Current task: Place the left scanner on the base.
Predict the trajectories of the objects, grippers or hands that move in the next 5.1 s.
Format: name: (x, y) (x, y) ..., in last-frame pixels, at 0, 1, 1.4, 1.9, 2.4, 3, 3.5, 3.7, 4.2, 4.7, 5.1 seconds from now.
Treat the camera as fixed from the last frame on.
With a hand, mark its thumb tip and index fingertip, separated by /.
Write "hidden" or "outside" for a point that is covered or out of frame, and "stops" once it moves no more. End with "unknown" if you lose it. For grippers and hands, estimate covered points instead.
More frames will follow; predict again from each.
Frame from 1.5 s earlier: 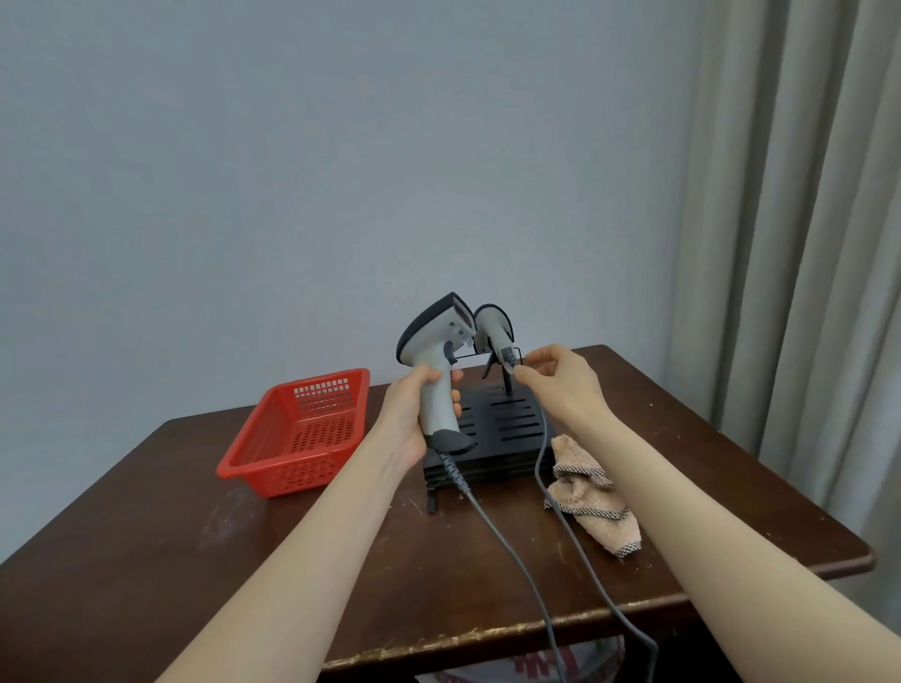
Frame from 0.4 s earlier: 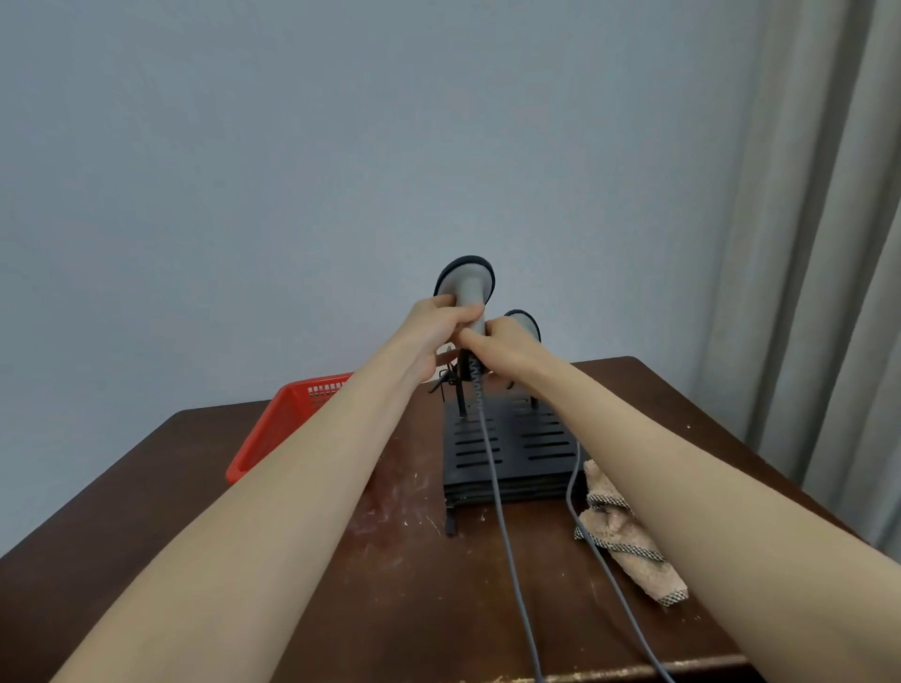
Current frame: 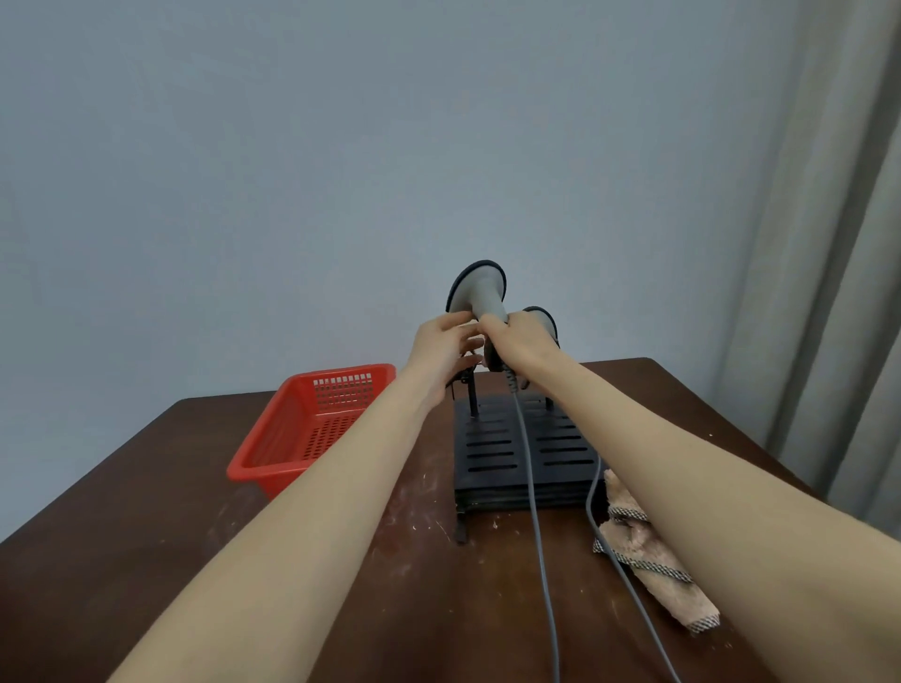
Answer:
gray corded barcode scanner: (486, 303) (470, 323) (466, 324) (467, 329) (468, 333) (467, 342) stops
left hand: (469, 333)/(481, 319) (478, 390)/(439, 363) (485, 398)/(451, 380) (478, 395)/(459, 394) (473, 396)/(461, 395) (472, 396)/(462, 394) (463, 397)/(460, 395) (465, 396)/(462, 392) (469, 400)/(457, 388) (456, 385)/(452, 354) (433, 377)/(438, 346)
right hand: (484, 324)/(487, 351) (472, 334)/(484, 354) (469, 336)/(484, 353) (469, 337)/(482, 354) (465, 347)/(471, 350) (465, 353)/(474, 343) (463, 355)/(472, 362) (463, 355)/(475, 356) (462, 354)/(478, 354) (463, 347)/(483, 360) (473, 341)/(491, 350)

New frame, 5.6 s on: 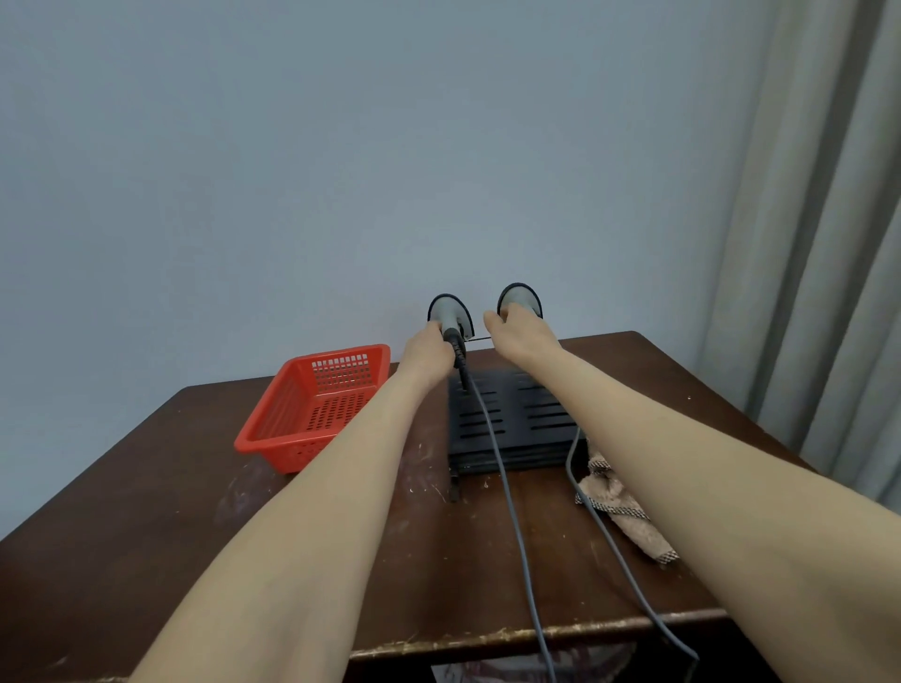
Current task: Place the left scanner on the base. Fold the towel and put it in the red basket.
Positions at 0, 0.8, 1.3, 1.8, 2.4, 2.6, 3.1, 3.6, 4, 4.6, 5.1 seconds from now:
beige towel with checkered trim: (619, 507) (619, 507) (633, 489) (652, 463) (629, 403) (599, 394) (574, 389) (539, 377) (534, 379) (518, 371) (493, 376)
left hand: (438, 345)/(441, 332) (505, 317)/(510, 304) (622, 428)/(632, 412) (668, 421)/(638, 402) (567, 326)/(583, 323) (550, 307)/(549, 317) (511, 328)/(517, 336) (463, 310)/(467, 315) (467, 331)/(475, 315) (441, 362)/(440, 330) (393, 366)/(425, 339)
right hand: (490, 311)/(502, 315) (536, 320)/(533, 309) (622, 448)/(646, 447) (625, 384)/(636, 403) (621, 370)/(625, 382) (619, 371)/(623, 382) (608, 351)/(622, 368) (587, 358)/(599, 375) (575, 366)/(569, 355) (618, 352)/(589, 329) (604, 370)/(553, 369)

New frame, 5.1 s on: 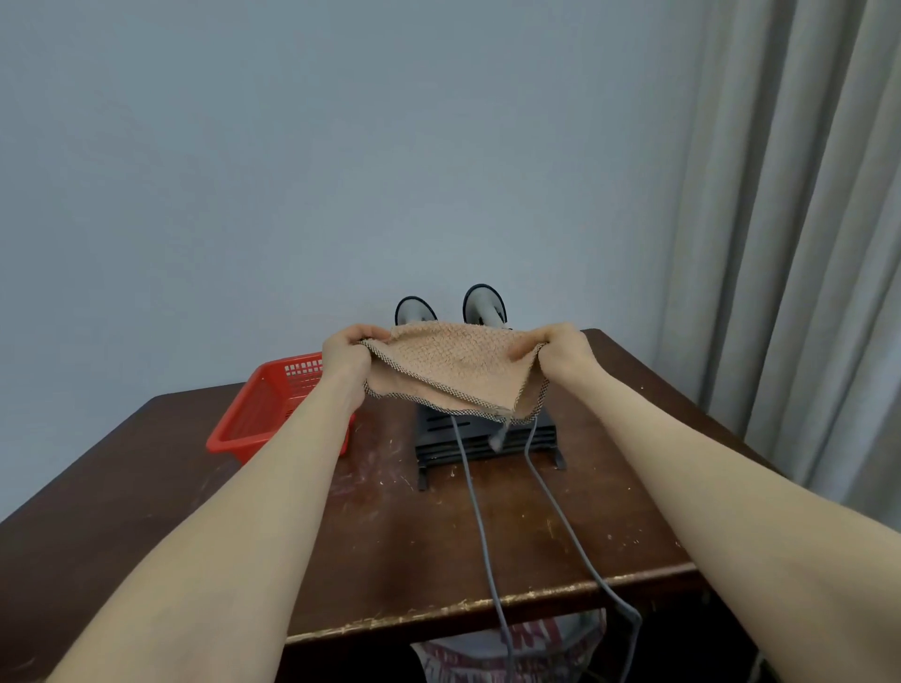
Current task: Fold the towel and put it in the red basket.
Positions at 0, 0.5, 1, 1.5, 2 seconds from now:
beige towel with checkered trim: (455, 369) (425, 344) (354, 334) (292, 374) (314, 414)
left hand: (360, 362)/(389, 336) (389, 320)/(416, 292) (319, 312)/(314, 334) (267, 349)/(261, 356) (296, 428)/(303, 422)
right hand: (556, 360)/(509, 360) (445, 289)/(439, 320) (374, 326)/(355, 307) (326, 361)/(298, 347) (338, 374)/(328, 363)

